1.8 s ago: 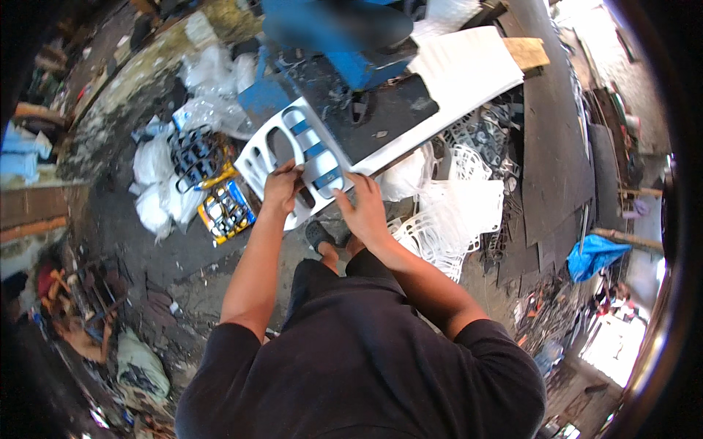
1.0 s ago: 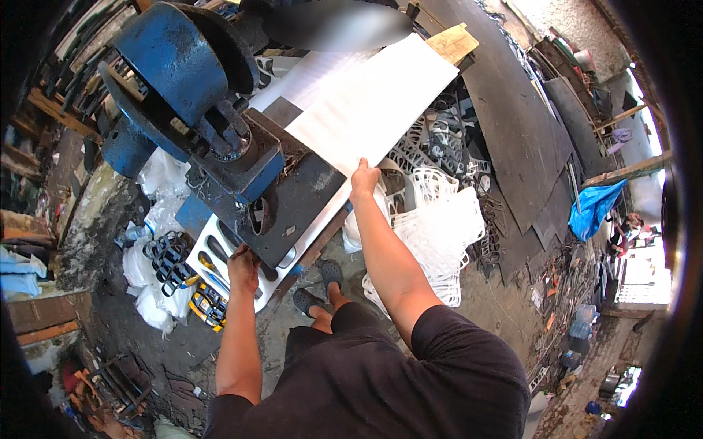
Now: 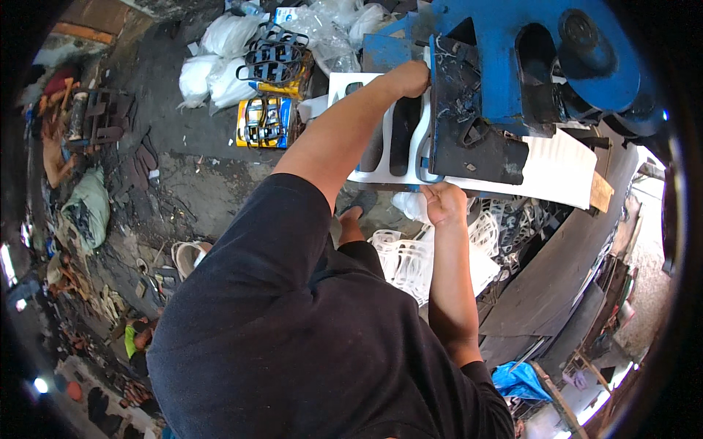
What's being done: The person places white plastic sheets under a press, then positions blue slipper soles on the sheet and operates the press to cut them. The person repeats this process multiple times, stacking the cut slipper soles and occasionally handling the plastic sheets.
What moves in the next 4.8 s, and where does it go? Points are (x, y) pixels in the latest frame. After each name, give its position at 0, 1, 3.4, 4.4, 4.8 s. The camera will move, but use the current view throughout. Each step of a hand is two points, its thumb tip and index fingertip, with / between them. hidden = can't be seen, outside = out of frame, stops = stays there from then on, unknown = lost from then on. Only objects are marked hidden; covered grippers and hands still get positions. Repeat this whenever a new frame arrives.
long white plastic sheet stack: (527, 176) (524, 160) (606, 229) (465, 178) (465, 184)
blue sole-shaped cutting die: (428, 148) hidden hidden (405, 138) (386, 135)
white sole cutout: hidden hidden hidden (403, 144) (381, 135)
left hand: (425, 83)/(423, 80) (429, 76)/(441, 97) (559, 134)/(580, 114) (415, 138)/(386, 124) (393, 120)/(397, 128)
right hand: (435, 183)/(439, 169) (458, 174)/(454, 169) (645, 256)/(652, 249) (423, 176)/(419, 171) (418, 179)/(401, 176)

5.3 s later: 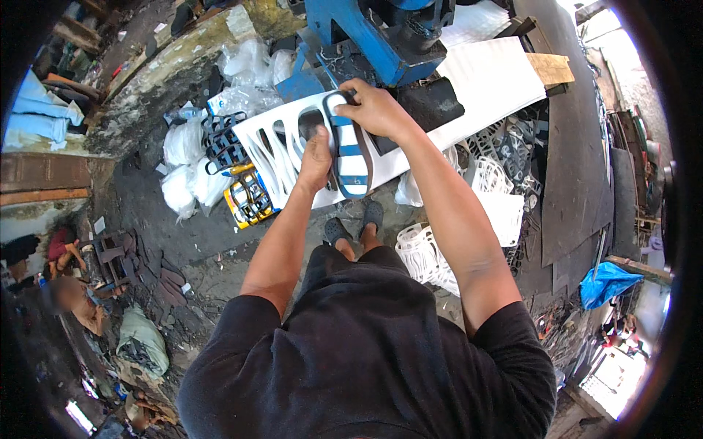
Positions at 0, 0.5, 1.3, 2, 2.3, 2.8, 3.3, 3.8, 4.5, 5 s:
long white plastic sheet stack: (434, 138) (458, 121) (440, 126) (440, 126) (440, 126) (440, 126) (448, 126) (438, 142) (440, 140) (447, 119)
blue sole-shaped cutting die: (348, 146) (368, 135) (495, 174) (436, 186) (457, 171) (483, 175) (429, 185) (330, 131) (334, 132) (397, 134)
white sole cutout: (347, 140) (377, 135) (430, 200) (442, 154) (444, 165) hidden hidden hidden hidden hidden
left hand: (328, 127)/(342, 134) (322, 123)/(304, 118) (433, 208)/(432, 168) (410, 225)/(393, 199) (418, 212)/(403, 187) (408, 186)/(397, 170) (348, 135)/(350, 137) (331, 152)/(337, 153) (330, 152)/(333, 150) (326, 150)/(330, 149)
right hand: (337, 109)/(348, 86) (388, 114)/(395, 92) (444, 186)/(447, 175) (436, 162)/(446, 161) (449, 169)/(452, 175) (472, 187)/(458, 187) (425, 212)/(435, 186) (343, 165)/(352, 159) (351, 170)/(365, 160) (446, 125)/(443, 133)

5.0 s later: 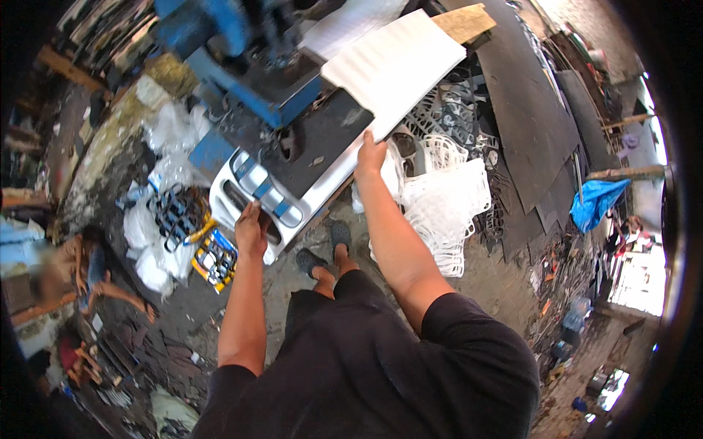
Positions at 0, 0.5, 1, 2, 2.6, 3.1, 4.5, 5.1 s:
long white plastic sheet stack: (371, 119) (357, 104) (366, 139) (367, 141) (361, 143) (360, 141) (400, 76) (400, 76)
blue sole-shaped cutting die: (265, 190) (265, 190) (265, 190) (280, 199) (302, 197) (308, 194) stops
left hand: (255, 202)/(260, 199) (264, 190)/(268, 184) (242, 160)/(232, 143) (247, 146)/(247, 134) (247, 146)/(249, 141) (256, 165)/(263, 163) unknown
right hand: (368, 129)/(370, 136) (381, 116)/(384, 125) (338, 186)/(341, 186) (305, 207)/(329, 184) (317, 205)/(325, 180) (339, 176)/(336, 182) unknown

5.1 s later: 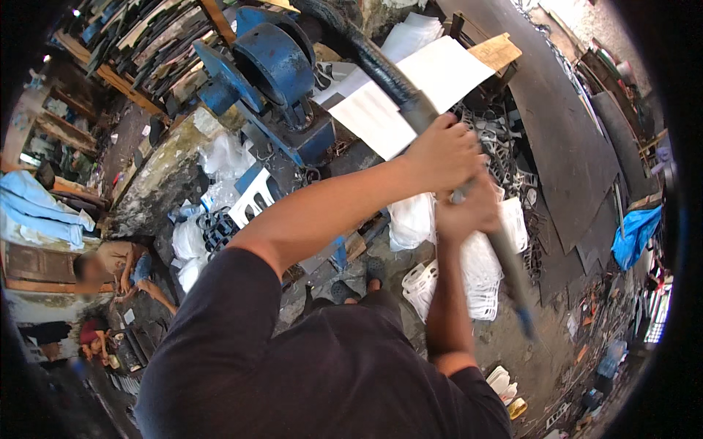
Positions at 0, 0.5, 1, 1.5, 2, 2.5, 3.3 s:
long white plastic sheet stack: (373, 124) (373, 124) (373, 124) (381, 178) (370, 192) (356, 191) (370, 181)
blue sole-shaped cutting die: (332, 223) (332, 223) (332, 223) (332, 223) (302, 213) (275, 229) (336, 234)
white sole cutout: hidden hidden hidden hidden (312, 218) (278, 218) (341, 238)
left hand: (474, 163)/(469, 158) outside (329, 232)/(307, 219) (320, 250)/(311, 243) (297, 205)/(303, 214) (269, 215)/(288, 212) (359, 255)/(326, 214)
right hand: (449, 181)/(482, 169) (514, 40)/(526, 24) unknown

